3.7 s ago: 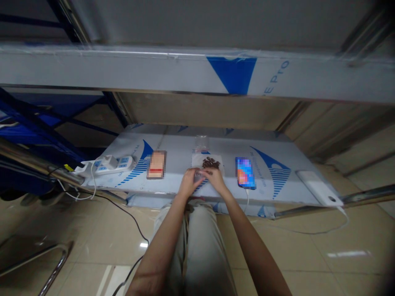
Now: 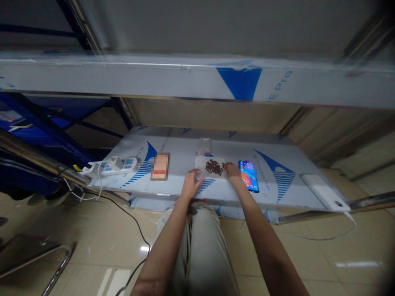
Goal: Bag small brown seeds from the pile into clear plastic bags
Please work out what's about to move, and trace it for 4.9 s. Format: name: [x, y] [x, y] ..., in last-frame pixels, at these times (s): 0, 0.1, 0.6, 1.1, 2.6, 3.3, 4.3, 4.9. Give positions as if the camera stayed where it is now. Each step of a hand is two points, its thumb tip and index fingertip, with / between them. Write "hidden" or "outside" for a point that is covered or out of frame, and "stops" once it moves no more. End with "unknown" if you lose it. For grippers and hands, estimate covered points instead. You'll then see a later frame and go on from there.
small clear plastic bag: [200, 175] [200, 175] [200, 175] [200, 175] [192, 185] [194, 184] [194, 184] [192, 187]
left hand: [203, 178]/[200, 171] [203, 178]/[200, 171] [203, 178]/[200, 171] [203, 178]/[200, 171] [189, 176]/[189, 176] [191, 177]/[192, 178] stops
right hand: [228, 168]/[226, 167] [228, 167]/[226, 166] [232, 171]/[228, 170] [227, 169]/[225, 169] [196, 178]/[197, 176] [199, 177]/[198, 176] [197, 178]/[197, 177] [196, 181]/[196, 181]

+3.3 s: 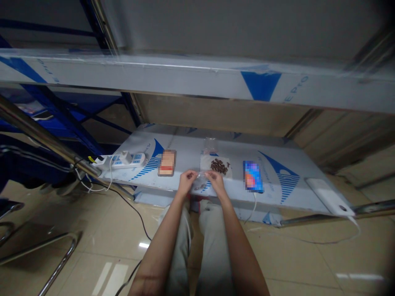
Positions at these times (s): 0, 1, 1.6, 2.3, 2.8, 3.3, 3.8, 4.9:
small clear plastic bag: [200, 181] [200, 181] [198, 183] [195, 176] [194, 174] [193, 169] [191, 164] [191, 164]
left hand: [197, 174]/[198, 175] [198, 174]/[198, 174] [198, 176]/[198, 176] [193, 168]/[194, 168] [192, 162]/[194, 164] [188, 167]/[193, 161] [188, 172]/[194, 164] [193, 168]/[196, 167]
right hand: [206, 174]/[204, 174] [204, 176]/[203, 175] [203, 177]/[202, 178] [200, 177]/[198, 173] [199, 174]/[196, 176] [199, 164]/[196, 162] [219, 153]/[216, 145] [217, 146]/[215, 144]

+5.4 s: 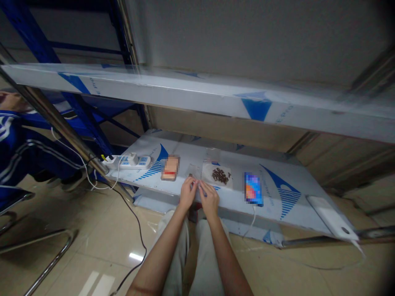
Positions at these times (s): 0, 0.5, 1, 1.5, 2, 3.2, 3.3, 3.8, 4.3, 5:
small clear plastic bag: [198, 187] [200, 196] [202, 198] [203, 196] [205, 193] [207, 176] [207, 174] [208, 177] stops
left hand: [198, 182]/[199, 185] [202, 193]/[201, 194] [205, 194]/[203, 197] [203, 191]/[202, 196] [201, 191]/[201, 194] [212, 181]/[209, 169] [211, 180]/[208, 169] [213, 182]/[211, 172] [209, 180]/[208, 171] [212, 182]/[211, 174]
right hand: [202, 189]/[199, 182] [202, 192]/[201, 190] [204, 192]/[202, 193] [205, 191]/[202, 190] [210, 190]/[209, 192] [232, 173]/[231, 173] [231, 171]/[231, 171] [218, 170]/[216, 171] [233, 177]/[233, 177] [217, 174]/[216, 175]

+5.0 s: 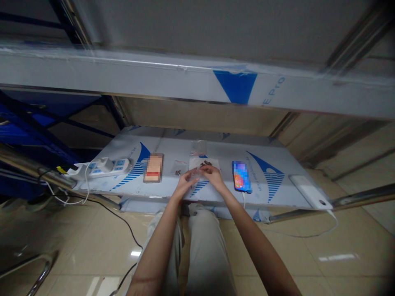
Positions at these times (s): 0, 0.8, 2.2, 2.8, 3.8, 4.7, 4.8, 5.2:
small clear plastic bag: [194, 175] [194, 175] [183, 178] [180, 177] [190, 185] stops
left hand: [199, 179]/[197, 169] [198, 178]/[196, 169] [185, 172]/[185, 165] [181, 174]/[182, 166] [193, 179]/[197, 175] [185, 178]/[189, 178] [185, 178]/[188, 178] [188, 177]/[188, 175]
right hand: [203, 169]/[203, 169] [211, 164]/[211, 164] [207, 175]/[205, 172] [215, 175]/[214, 174] [195, 173]/[192, 174] [203, 173]/[202, 169] [212, 171]/[211, 169] [212, 174]/[212, 173]

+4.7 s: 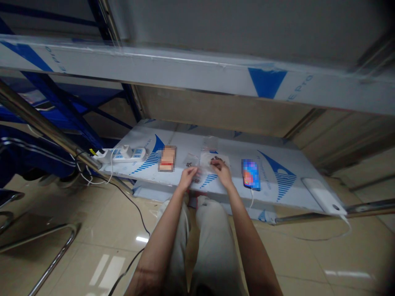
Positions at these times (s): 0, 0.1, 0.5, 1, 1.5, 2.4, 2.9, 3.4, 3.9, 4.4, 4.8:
small clear plastic bag: [198, 175] [198, 174] [199, 174] [200, 177] [200, 179] [193, 171] [190, 156] stops
small clear plastic bag: hidden hidden hidden hidden hidden hidden [209, 142] [209, 141] [195, 174] [200, 185] [201, 186]
left hand: [198, 169]/[200, 170] [197, 169]/[199, 170] [200, 169]/[199, 167] [198, 170]/[198, 169] [195, 169]/[197, 171] [193, 162]/[194, 163] [188, 159]/[193, 152] [197, 162]/[198, 156] [195, 172]/[196, 172] [201, 184]/[202, 184] [202, 184]/[201, 186]
right hand: [214, 166]/[213, 163] [223, 166]/[222, 164] [223, 169]/[222, 168] [206, 173]/[205, 172] [206, 172]/[205, 173] [196, 163]/[195, 163] [211, 146]/[208, 142] [212, 145]/[210, 143] [198, 168]/[197, 166] [201, 181]/[199, 179] [203, 181]/[201, 179]

